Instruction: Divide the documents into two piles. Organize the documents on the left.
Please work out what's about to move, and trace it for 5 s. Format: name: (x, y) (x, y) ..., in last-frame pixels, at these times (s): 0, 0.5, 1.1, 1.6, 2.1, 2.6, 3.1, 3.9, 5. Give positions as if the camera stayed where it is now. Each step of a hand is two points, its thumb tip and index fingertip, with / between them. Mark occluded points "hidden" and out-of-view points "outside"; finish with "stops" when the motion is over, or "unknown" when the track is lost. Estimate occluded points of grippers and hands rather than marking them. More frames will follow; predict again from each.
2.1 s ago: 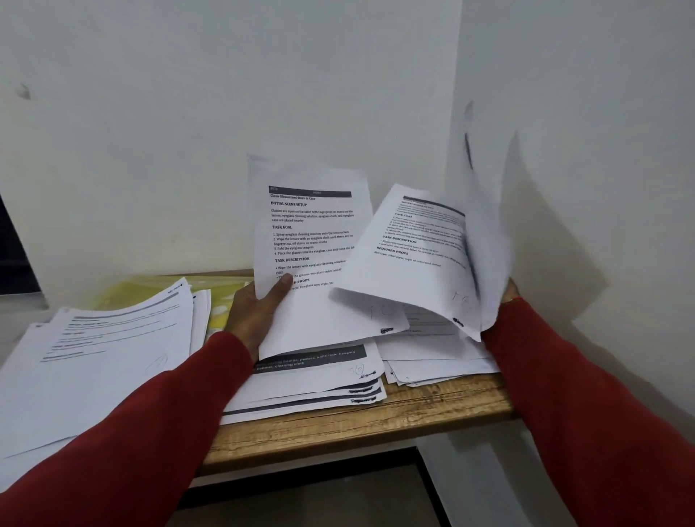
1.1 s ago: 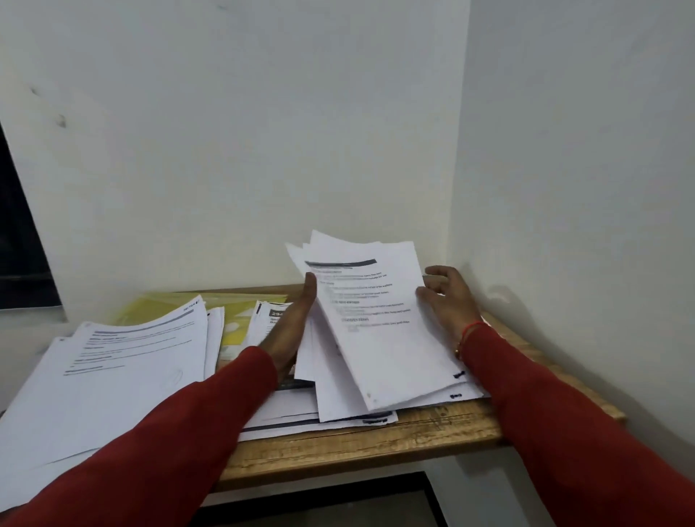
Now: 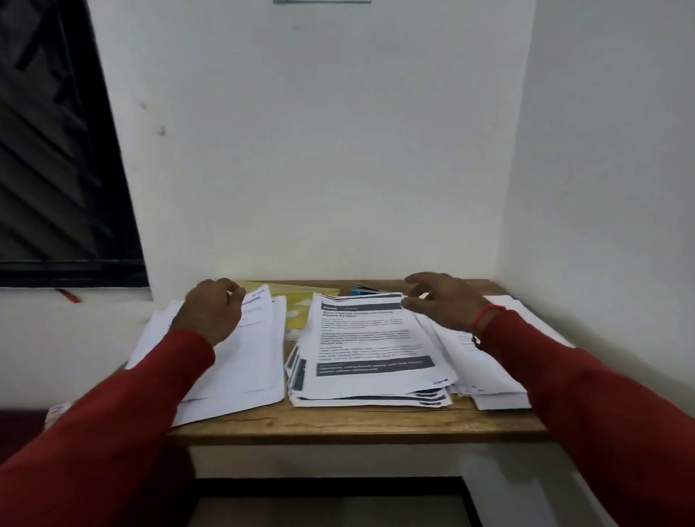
stack of papers with thin gray headers and circled numbers: (226, 356) (202, 360) (203, 317) (221, 279) (318, 244) (343, 273) (346, 269) (331, 261) (327, 260)
left hand: (233, 293)/(227, 298) (180, 338)/(149, 346) (178, 312)/(165, 288) (205, 288)/(197, 271) (288, 255)/(287, 239) (307, 278)/(314, 273) (300, 265)/(310, 266) (291, 260)/(300, 256) (289, 264)/(293, 258)
right hand: (393, 303)/(394, 284) (253, 339)/(287, 326) (264, 317)/(273, 296) (297, 281)/(295, 262) (370, 233)/(383, 224) (383, 263)/(391, 263) (401, 256)/(404, 261) (391, 243)/(374, 260) (383, 259)/(374, 266)

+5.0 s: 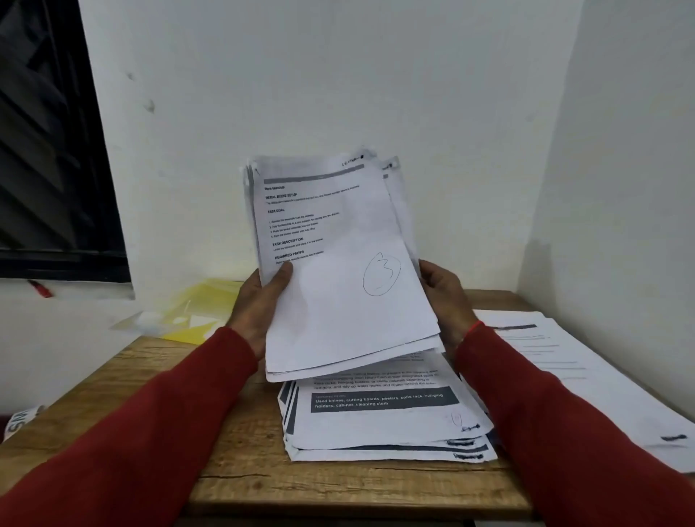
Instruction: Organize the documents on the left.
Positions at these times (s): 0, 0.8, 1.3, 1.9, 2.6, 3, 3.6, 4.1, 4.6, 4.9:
stack of papers with thin gray headers and circled numbers: (342, 266) (327, 254) (347, 275) (328, 254) (346, 278) (333, 282) (344, 282) (347, 310) (338, 272) (343, 281)
left hand: (290, 266)/(294, 260) (281, 257)/(285, 251) (297, 266)/(300, 266) (284, 257)/(287, 247) (296, 268)/(297, 268) (286, 262)/(291, 264) (288, 268)/(294, 267) (298, 265)/(291, 245) (275, 250)/(267, 228) (282, 266)/(267, 238)
right hand: (404, 266)/(393, 274) (488, 276)/(476, 272) (395, 277)/(403, 274) (468, 258)/(466, 263) (397, 275)/(409, 277) (490, 259)/(489, 261) (408, 267)/(396, 271) (426, 268)/(420, 268) (446, 263)/(440, 254) (404, 264)/(385, 269)

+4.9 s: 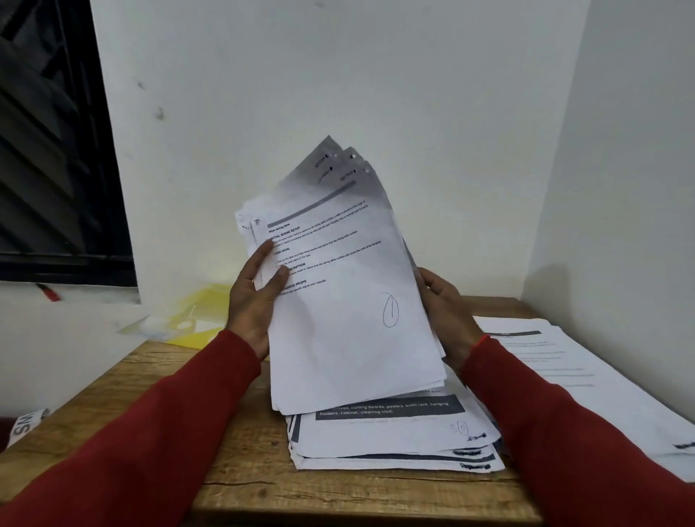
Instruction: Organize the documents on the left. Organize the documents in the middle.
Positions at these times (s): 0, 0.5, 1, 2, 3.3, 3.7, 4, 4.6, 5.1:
stack of papers with thin gray headers and circled numbers: (347, 288) (363, 212) (387, 277) (189, 382) (153, 388) stops
stack of papers with dark header and footer bands: (389, 415) (389, 415) (389, 415) (389, 415) (399, 374) (434, 225) (437, 282) (375, 308) (381, 301)
left hand: (288, 272)/(272, 244) (305, 188)/(281, 189) (323, 264)/(310, 248) (136, 365)/(127, 350) (345, 337)/(334, 319) (331, 226)/(318, 218) (345, 285)/(333, 267) (321, 299)/(325, 286) (320, 294)/(319, 282)
right hand: (409, 270)/(390, 276) (414, 235)/(421, 212) (443, 257)/(449, 236) (252, 371)/(275, 332) (417, 335)/(439, 317) (454, 239)/(463, 218) (460, 288)/(464, 267) (416, 295)/(412, 284) (415, 297)/(434, 300)

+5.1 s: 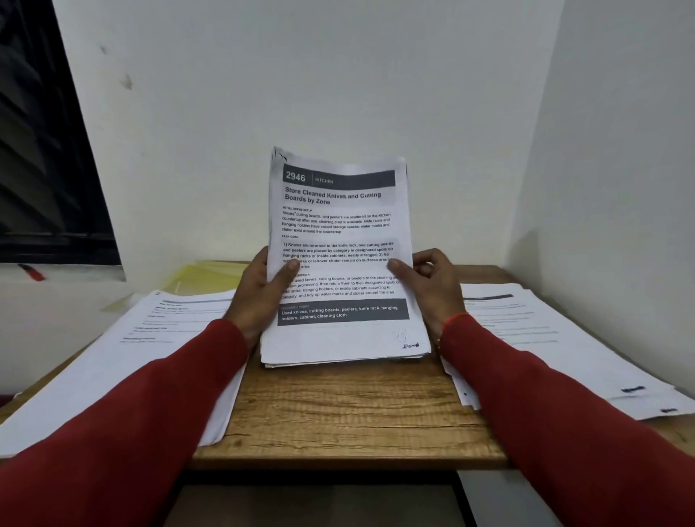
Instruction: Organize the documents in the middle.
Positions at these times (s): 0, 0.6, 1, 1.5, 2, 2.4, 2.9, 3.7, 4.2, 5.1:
stack of papers with dark header and footer bands: (342, 261) (346, 256) (332, 255) (332, 262) (334, 265) (345, 258) (335, 262) (331, 250) (327, 248) (333, 237)
left hand: (296, 262)/(296, 251) (294, 258)/(296, 250) (291, 259)/(294, 251) (293, 260)/(295, 252) (295, 260)/(297, 251) (300, 269)/(299, 257) (296, 264)/(296, 255) (289, 259)/(292, 253) (286, 259)/(290, 253) (285, 252)/(293, 250)
right hand: (390, 263)/(409, 265) (403, 251)/(413, 273) (458, 241)/(455, 253) (441, 239)/(434, 244) (432, 238)/(425, 242) (402, 254)/(400, 250) (422, 247)/(419, 246) (516, 241)/(507, 245) (420, 247)/(415, 241) (397, 250)/(404, 260)

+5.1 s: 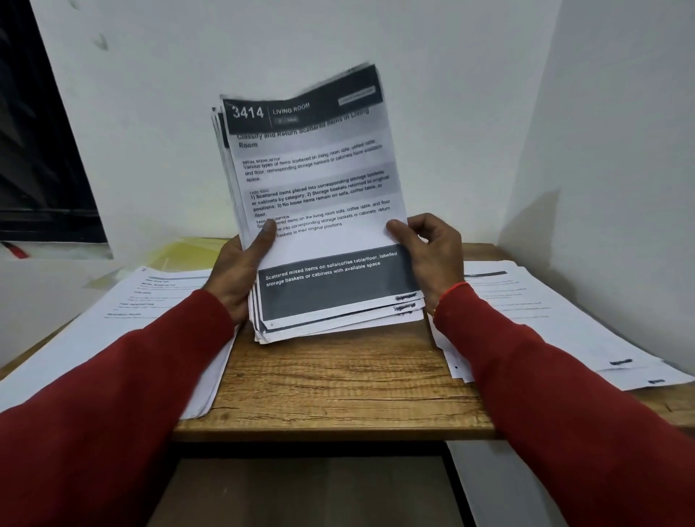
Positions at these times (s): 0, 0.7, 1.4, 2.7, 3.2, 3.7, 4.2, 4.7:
stack of papers with dark header and footer bands: (324, 209) (313, 213) (311, 214) (316, 213) (317, 219) (324, 232) (322, 232) (317, 218)
left hand: (274, 225)/(283, 224) (269, 223)/(275, 219) (262, 225)/(268, 218) (273, 227)/(277, 220) (273, 229)/(277, 223) (281, 236)/(283, 235) (278, 230)/(283, 229) (270, 223)/(275, 217)
right hand: (390, 224)/(398, 235) (499, 218)/(499, 207) (402, 230)/(398, 215) (502, 224)/(498, 230) (402, 226)/(396, 216) (390, 228)/(397, 224) (432, 217)/(435, 216) (515, 223)/(519, 214)

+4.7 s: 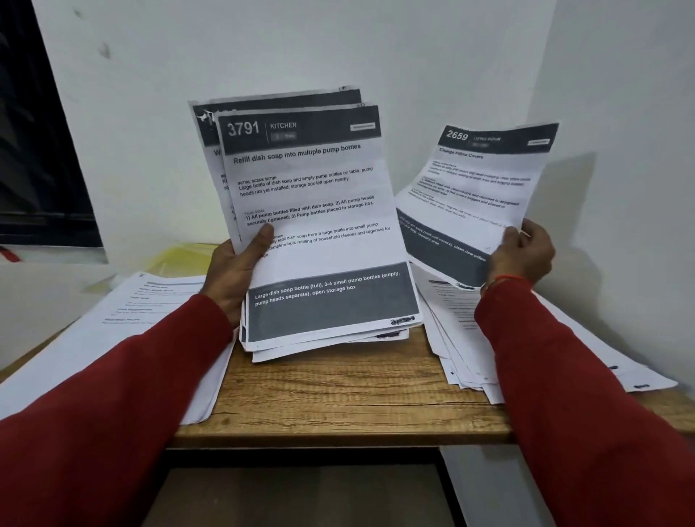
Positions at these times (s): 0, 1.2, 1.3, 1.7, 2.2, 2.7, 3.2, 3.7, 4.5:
stack of papers with dark header and footer bands: (317, 226) (324, 242) (320, 244) (312, 223) (313, 226) (321, 230) (333, 255) (325, 252) (321, 246)
left hand: (271, 230)/(275, 224) (277, 236)/(285, 235) (274, 233)/(283, 230) (272, 232)/(278, 228) (272, 232)/(277, 228) (276, 237)/(281, 234) (282, 237)/(286, 228) (280, 241)/(278, 221) (280, 240)/(278, 221)
right hand: (507, 233)/(512, 224) (392, 238)/(396, 251) (407, 228)/(407, 251) (498, 228)/(494, 246) (404, 234)/(398, 225) (397, 230)/(383, 233) (399, 235)/(398, 241) (508, 224)/(510, 215) (510, 230)/(516, 221)

